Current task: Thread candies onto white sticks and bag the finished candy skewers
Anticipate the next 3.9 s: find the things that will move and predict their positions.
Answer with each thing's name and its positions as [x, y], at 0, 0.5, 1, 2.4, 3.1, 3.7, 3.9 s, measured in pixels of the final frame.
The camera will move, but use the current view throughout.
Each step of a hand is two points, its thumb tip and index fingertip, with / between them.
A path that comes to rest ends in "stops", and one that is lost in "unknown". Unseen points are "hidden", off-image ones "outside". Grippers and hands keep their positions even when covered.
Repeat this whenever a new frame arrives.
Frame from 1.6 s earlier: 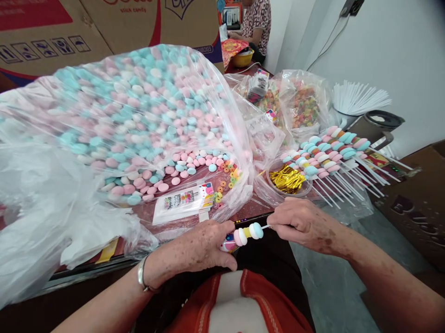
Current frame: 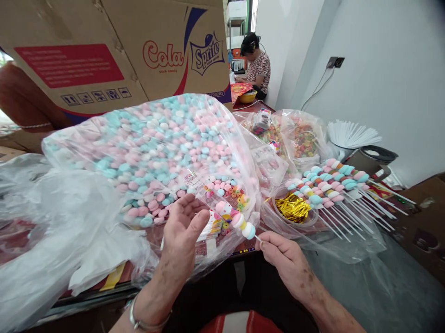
pastel candy skewer: [235, 219] [224, 222] [223, 222] [227, 216] [225, 217] [227, 216] [226, 222]
clear printed candy bag: [212, 198] [207, 208] [210, 206] [207, 197] [214, 193] [220, 206] [222, 218]
left hand: [208, 209]/[199, 196] [204, 188]/[210, 194] [214, 191]/[219, 197] [217, 191]/[219, 194] [221, 191]/[223, 197] [216, 198]/[229, 199] [222, 194]/[226, 197]
right hand: [261, 242]/[261, 255] [253, 245]/[249, 253] [247, 251]/[247, 264] [249, 242]/[244, 255] [237, 249]/[237, 264] [246, 243]/[242, 258] [240, 243]/[238, 260]

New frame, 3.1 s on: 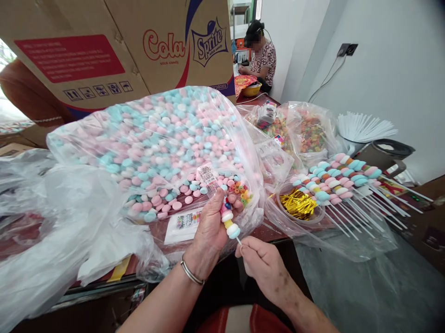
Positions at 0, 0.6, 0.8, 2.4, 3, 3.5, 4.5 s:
pastel candy skewer: [227, 214] [229, 212] [227, 219] [241, 214] hidden hidden [226, 268]
clear printed candy bag: [216, 189] [221, 202] [224, 214] [241, 211] hidden hidden [226, 268]
left hand: [222, 187]/[225, 193] [217, 194]/[231, 195] [224, 190]/[228, 193] [253, 247]/[256, 255] [241, 267]/[247, 253] [250, 292]/[254, 293] [241, 240]/[242, 259]
right hand: [239, 246]/[239, 260] [248, 240]/[244, 255] [242, 240]/[240, 256] [240, 239]/[240, 247] [239, 265]/[237, 268] [265, 286]/[266, 296] [292, 195]/[287, 198]

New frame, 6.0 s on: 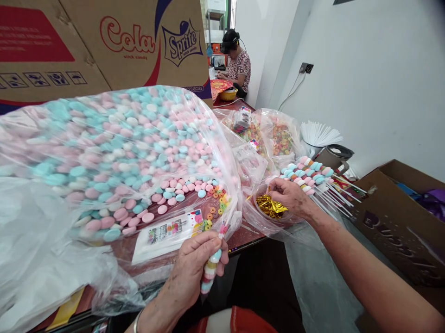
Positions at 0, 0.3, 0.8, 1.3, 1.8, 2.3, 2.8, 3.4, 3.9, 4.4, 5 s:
pastel candy skewer: [210, 268] [210, 267] [213, 268] [210, 265] [211, 267] [218, 263] [219, 261] [221, 258] [206, 274] [200, 256] [192, 232]
clear printed candy bag: [210, 268] [210, 267] [213, 268] [210, 265] [211, 267] [218, 263] [219, 261] [221, 258] [203, 275] [233, 212] [191, 230]
gold twist tie: hidden hidden hidden hidden hidden hidden [232, 229] [223, 230] hidden hidden [206, 239]
left hand: [221, 239]/[225, 252] [220, 238]/[225, 250] [224, 238]/[228, 251] [220, 239]/[225, 250] [221, 239]/[225, 251] [230, 238]/[234, 253] [230, 233]/[231, 245] [232, 231]/[230, 236] [231, 266]/[236, 269] [226, 231]/[231, 231] [180, 245]/[200, 265]
right hand: [272, 192]/[269, 194] [273, 189]/[269, 192] [279, 209]/[276, 212] [277, 196]/[276, 200] [272, 194]/[271, 196] [264, 198]/[262, 204] [235, 230]/[234, 241] [236, 230]/[233, 240] [236, 263]/[232, 262] [239, 220]/[235, 228] [207, 241]/[207, 251]

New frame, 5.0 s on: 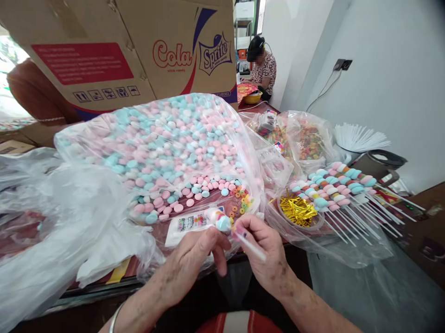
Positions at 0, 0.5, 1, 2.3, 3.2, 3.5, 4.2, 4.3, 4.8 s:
clear printed candy bag: [190, 227] [190, 227] [190, 227] [228, 235] [245, 240] [242, 237] [236, 234] [234, 233] [223, 241]
pastel candy skewer: hidden hidden hidden hidden hidden hidden [328, 180] [339, 179] [280, 224]
right hand: [234, 232]/[232, 241] [208, 276]/[204, 290] [217, 281]/[213, 296] [250, 226]/[242, 229] [264, 227]/[265, 239] [316, 212]/[307, 204] [366, 212]/[358, 208] [374, 217]/[365, 211] [332, 236]/[317, 227]

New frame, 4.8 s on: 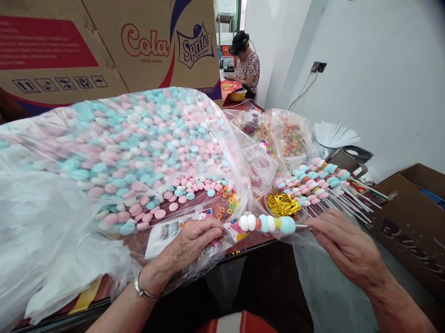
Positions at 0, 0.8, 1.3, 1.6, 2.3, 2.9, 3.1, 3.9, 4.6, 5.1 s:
clear printed candy bag: [211, 248] [215, 259] [212, 273] [210, 281] [219, 275] [226, 273] [231, 257] [217, 278] [224, 281] [233, 252]
pastel candy skewer: [268, 224] [256, 240] [240, 255] [231, 266] [219, 272] [228, 268] [230, 257] [221, 273] [227, 278] [230, 254]
left hand: [221, 230]/[222, 240] [231, 243]/[228, 257] [246, 271]/[238, 270] [250, 283]/[244, 272] [251, 261]/[242, 262] [239, 233]/[239, 250] [236, 228]/[235, 240] [238, 250]/[243, 266] [247, 262]/[240, 275] [238, 240]/[237, 251]
right hand: [316, 232]/[303, 224] [306, 235]/[293, 232] [293, 240]/[288, 249] [275, 254]/[274, 266] [254, 256]/[257, 266] [248, 234]/[242, 211] [235, 244]/[236, 238] [246, 240]/[238, 246] [249, 257]/[251, 264] [283, 188]/[278, 186]

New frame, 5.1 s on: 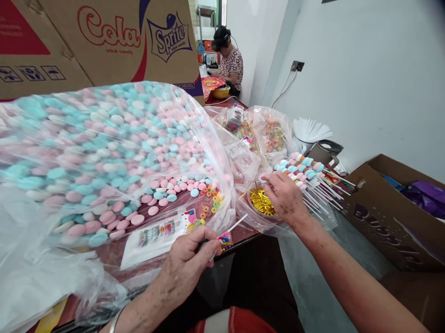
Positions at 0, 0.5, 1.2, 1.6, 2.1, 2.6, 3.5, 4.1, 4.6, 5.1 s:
clear printed candy bag: [213, 253] [206, 261] [212, 254] [211, 253] [205, 254] [203, 276] [199, 221] outside hidden hidden
pastel candy skewer: [211, 256] [207, 259] [212, 254] [211, 253] [205, 254] [206, 274] [199, 222] outside hidden hidden
gold twist tie: hidden [260, 178] [224, 225] [224, 229] [218, 224] [215, 225] [209, 229] hidden hidden hidden
left hand: [219, 241]/[219, 252] [219, 241]/[217, 248] [221, 227]/[217, 229] [219, 227]/[218, 229] [220, 223]/[214, 232] [230, 263]/[233, 265] [183, 230]/[202, 255] outside [123, 280]/[124, 272] [172, 227]/[170, 235]
right hand: [264, 185]/[259, 183] [265, 174]/[264, 179] [231, 227]/[235, 228] [230, 233]/[232, 234] [225, 234]/[222, 232] [231, 267]/[235, 264] [213, 229]/[211, 238] [172, 291]/[170, 308] [182, 290]/[180, 307] [194, 281]/[193, 297]

